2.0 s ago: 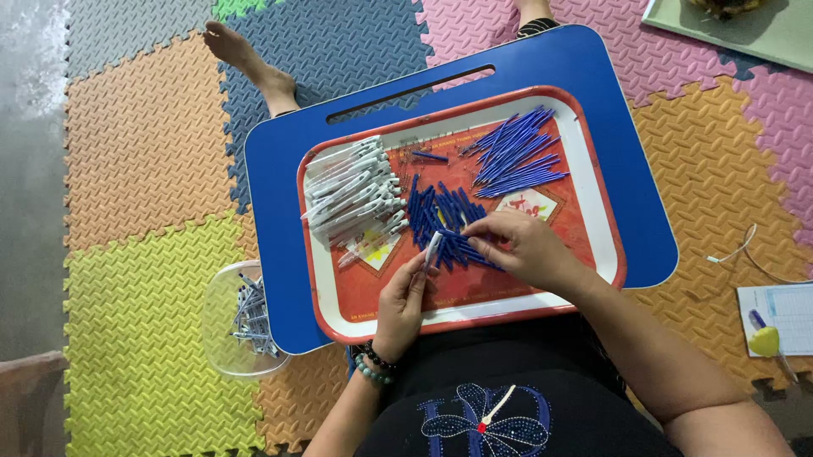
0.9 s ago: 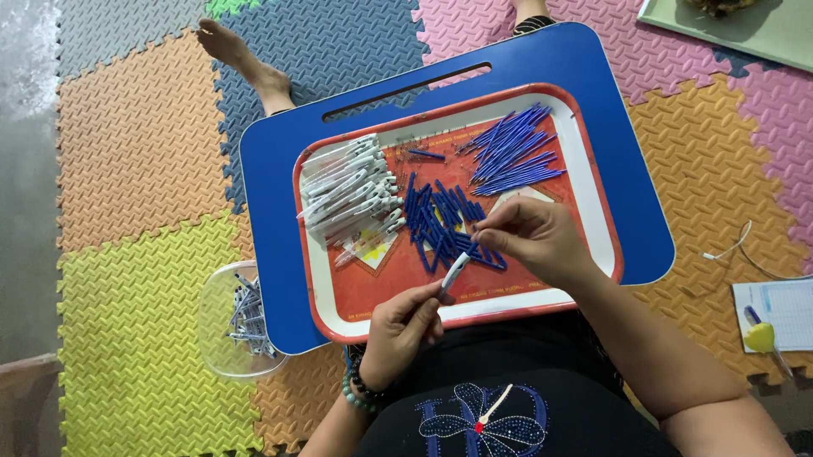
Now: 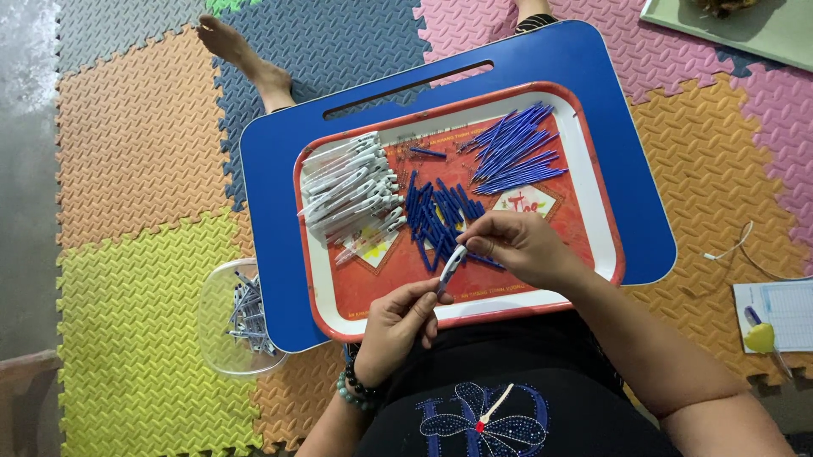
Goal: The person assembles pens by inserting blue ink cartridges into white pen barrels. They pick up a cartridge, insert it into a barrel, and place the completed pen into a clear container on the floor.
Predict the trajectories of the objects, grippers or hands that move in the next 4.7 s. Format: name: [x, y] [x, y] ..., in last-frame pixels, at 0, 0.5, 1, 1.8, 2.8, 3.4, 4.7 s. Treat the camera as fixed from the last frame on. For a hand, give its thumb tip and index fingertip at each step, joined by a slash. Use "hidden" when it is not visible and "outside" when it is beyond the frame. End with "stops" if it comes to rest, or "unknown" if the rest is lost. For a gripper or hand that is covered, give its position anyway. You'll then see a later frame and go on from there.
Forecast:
white pen barrel: [448, 270] [233, 270] hidden hidden hidden hidden hidden
white pen barrel: hidden hidden [325, 257] [414, 247] [438, 259] [414, 249] [433, 257]
blue ink cartridge: hidden hidden hidden hidden hidden [516, 183] [471, 230]
left hand: [432, 299]/[443, 283] [235, 298]/[231, 282] [349, 257]/[349, 252] [410, 269]/[410, 260] [430, 279]/[434, 267] [412, 272]/[416, 259] [425, 280]/[428, 262]
right hand: [469, 244]/[460, 243] [498, 168]/[498, 161] [465, 175]/[473, 167] [450, 221]/[455, 208] [451, 241]/[454, 228] [533, 179]/[534, 175] [488, 224]/[489, 215]

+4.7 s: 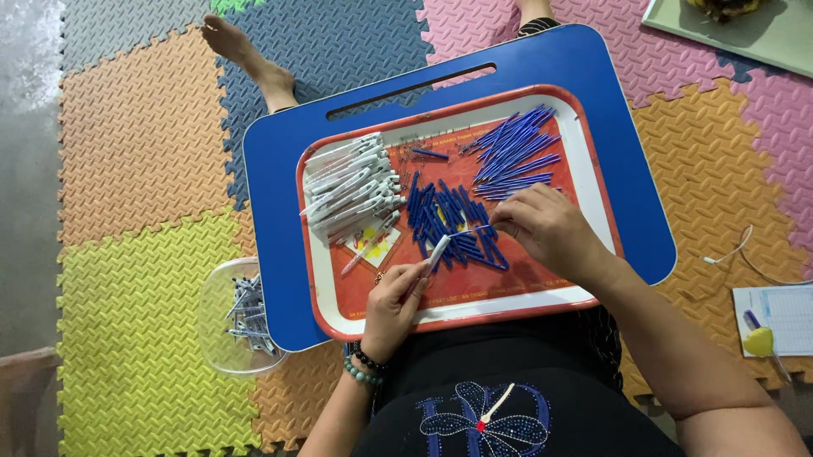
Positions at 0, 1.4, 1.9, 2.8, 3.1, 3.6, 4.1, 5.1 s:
white pen barrel: [434, 256] [411, 247] [398, 245] [435, 259] stops
short blue pen plunger: hidden hidden [484, 215] [458, 238] [457, 235] [458, 232] [455, 237] hidden
left hand: [426, 280]/[429, 262] [418, 277]/[418, 259] [408, 273]/[408, 256] [422, 279]/[427, 266] stops
right hand: [490, 224]/[491, 215] [485, 226]/[488, 211] [492, 228]/[494, 215] [460, 240]/[461, 228] [463, 225]/[454, 215] [465, 221]/[464, 212] [454, 234]/[451, 229] [456, 239]/[449, 236]

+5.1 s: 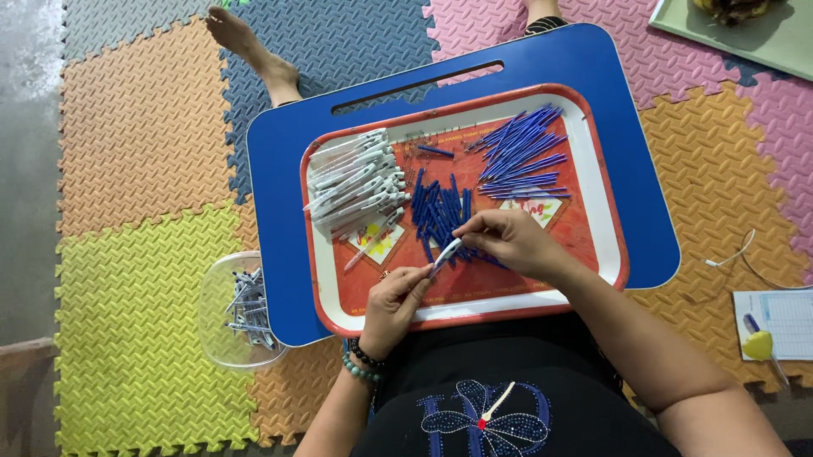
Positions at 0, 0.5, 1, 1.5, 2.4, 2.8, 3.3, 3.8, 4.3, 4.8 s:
white pen barrel: [366, 249] [366, 249] [366, 249] [366, 249] [366, 249] [385, 233] [446, 251] [442, 252] [424, 251] [431, 249]
left hand: [428, 281]/[434, 266] [429, 280]/[435, 266] [427, 280]/[436, 266] [431, 281]/[438, 268] [317, 254]/[319, 245] [372, 259]/[379, 237] [444, 279]/[445, 260] [441, 278]/[440, 260] [429, 275]/[422, 259] [430, 275]/[426, 258]
right hand: [461, 237]/[454, 233] [464, 237]/[455, 232] [464, 233]/[465, 241] [461, 230]/[470, 245] [475, 182]/[481, 187] [468, 193]/[471, 185] [454, 228]/[456, 213] [466, 231]/[461, 224] [540, 198]/[541, 190] [520, 201]/[521, 197]

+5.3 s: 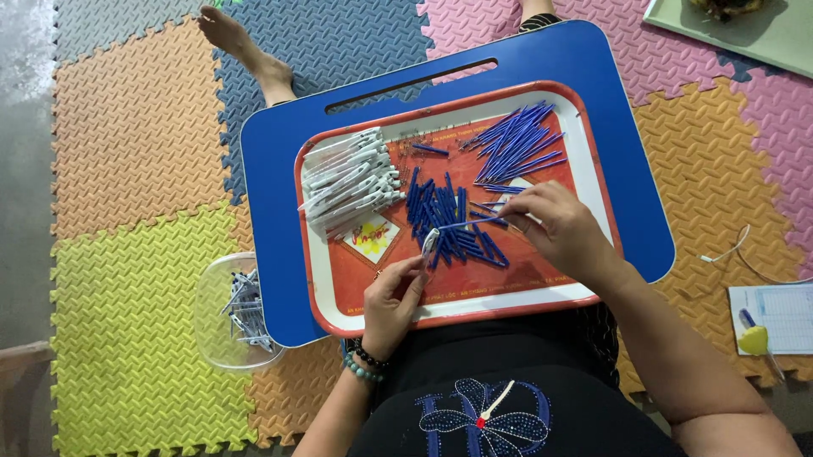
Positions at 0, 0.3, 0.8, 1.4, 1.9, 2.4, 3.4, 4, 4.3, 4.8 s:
white pen barrel: [427, 248] [430, 250] [436, 253] [394, 240] [427, 247] [434, 254] [447, 261] [451, 259] [453, 262] [320, 241]
short blue pen plunger: hidden hidden hidden [487, 217] [467, 216] [464, 231] [472, 234] [471, 239] hidden hidden
left hand: [425, 276]/[422, 257] [426, 275]/[425, 259] [430, 277]/[430, 260] [405, 262]/[397, 241] [427, 274]/[423, 256] [428, 276]/[428, 262] [432, 285]/[434, 271] [436, 286]/[436, 272] [440, 292]/[439, 276] [320, 270]/[325, 257]
right hand: [504, 217]/[501, 211] [506, 216]/[501, 212] [476, 203]/[480, 193] [495, 226]/[494, 215] [481, 214]/[481, 209] [479, 224]/[477, 222] [477, 226]/[475, 216] [470, 239]/[467, 231] [474, 243]/[469, 235] [489, 200]/[486, 193]

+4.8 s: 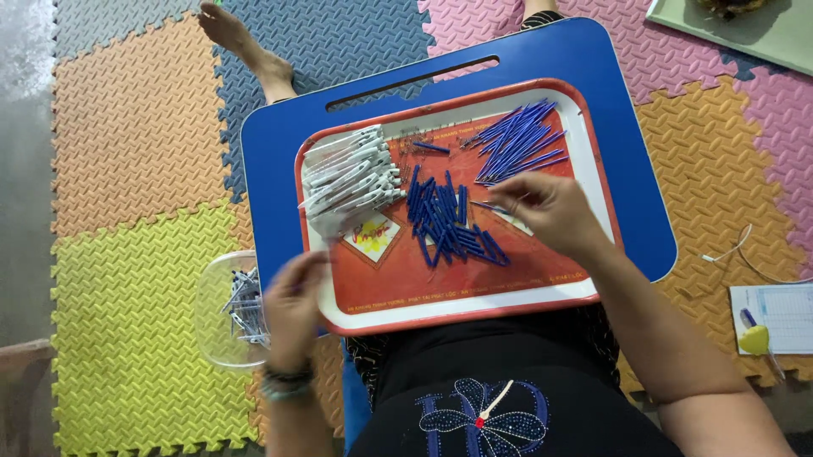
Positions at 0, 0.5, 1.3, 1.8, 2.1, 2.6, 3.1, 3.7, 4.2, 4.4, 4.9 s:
white pen barrel: hidden hidden [357, 209] [433, 252] [443, 254] [442, 257] [438, 255] [442, 255] [450, 264] [439, 255] [434, 249]
blue ink cartridge: hidden hidden hidden hidden hidden [514, 211] [513, 210] [491, 233] [474, 234] hidden hidden
left hand: [321, 268]/[326, 255] [266, 256]/[261, 245] [355, 219]/[361, 203] [436, 269]/[436, 250] [442, 272]/[446, 253] [443, 272]/[446, 251] [440, 271]/[443, 252] [440, 272]/[443, 252] [446, 276]/[452, 259] [438, 271]/[442, 253] [435, 269]/[436, 251]
right hand: [490, 198]/[488, 191] [461, 183]/[463, 178] [466, 150]/[469, 148] [444, 216]/[449, 203] [451, 225]/[455, 212] [452, 244]/[447, 238] [536, 217]/[541, 213] [518, 226]/[518, 220] [478, 219]/[482, 216] [466, 233]/[469, 225] [467, 229]/[469, 222]

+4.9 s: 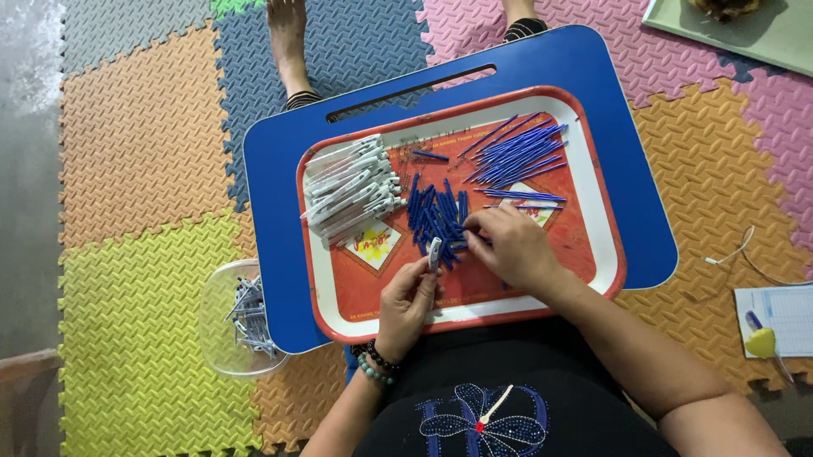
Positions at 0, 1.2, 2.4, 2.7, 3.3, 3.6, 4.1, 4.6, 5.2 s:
white pen barrel: [433, 256] [444, 262] [429, 257] [272, 253] hidden hidden hidden hidden hidden
white pen barrel: hidden hidden hidden hidden hidden [357, 217] [379, 241] [445, 255] [447, 260]
short blue pen plunger: [431, 155] [431, 155] [431, 155] [431, 155] [423, 158] [448, 158] stops
left hand: [434, 276]/[435, 258] [439, 278]/[444, 262] [417, 276]/[422, 264] [276, 271]/[274, 260] [328, 236]/[326, 224] [353, 230]/[350, 216] [381, 249]/[389, 232] [438, 279]/[439, 266] [441, 280]/[443, 267]
right hand: [465, 236]/[467, 229] [463, 234]/[460, 231] [471, 215]/[465, 215] [495, 172]/[496, 168] [451, 168]/[457, 171] [455, 167]/[462, 166] [461, 181]/[462, 173] [454, 224]/[457, 211] [453, 240]/[456, 232]

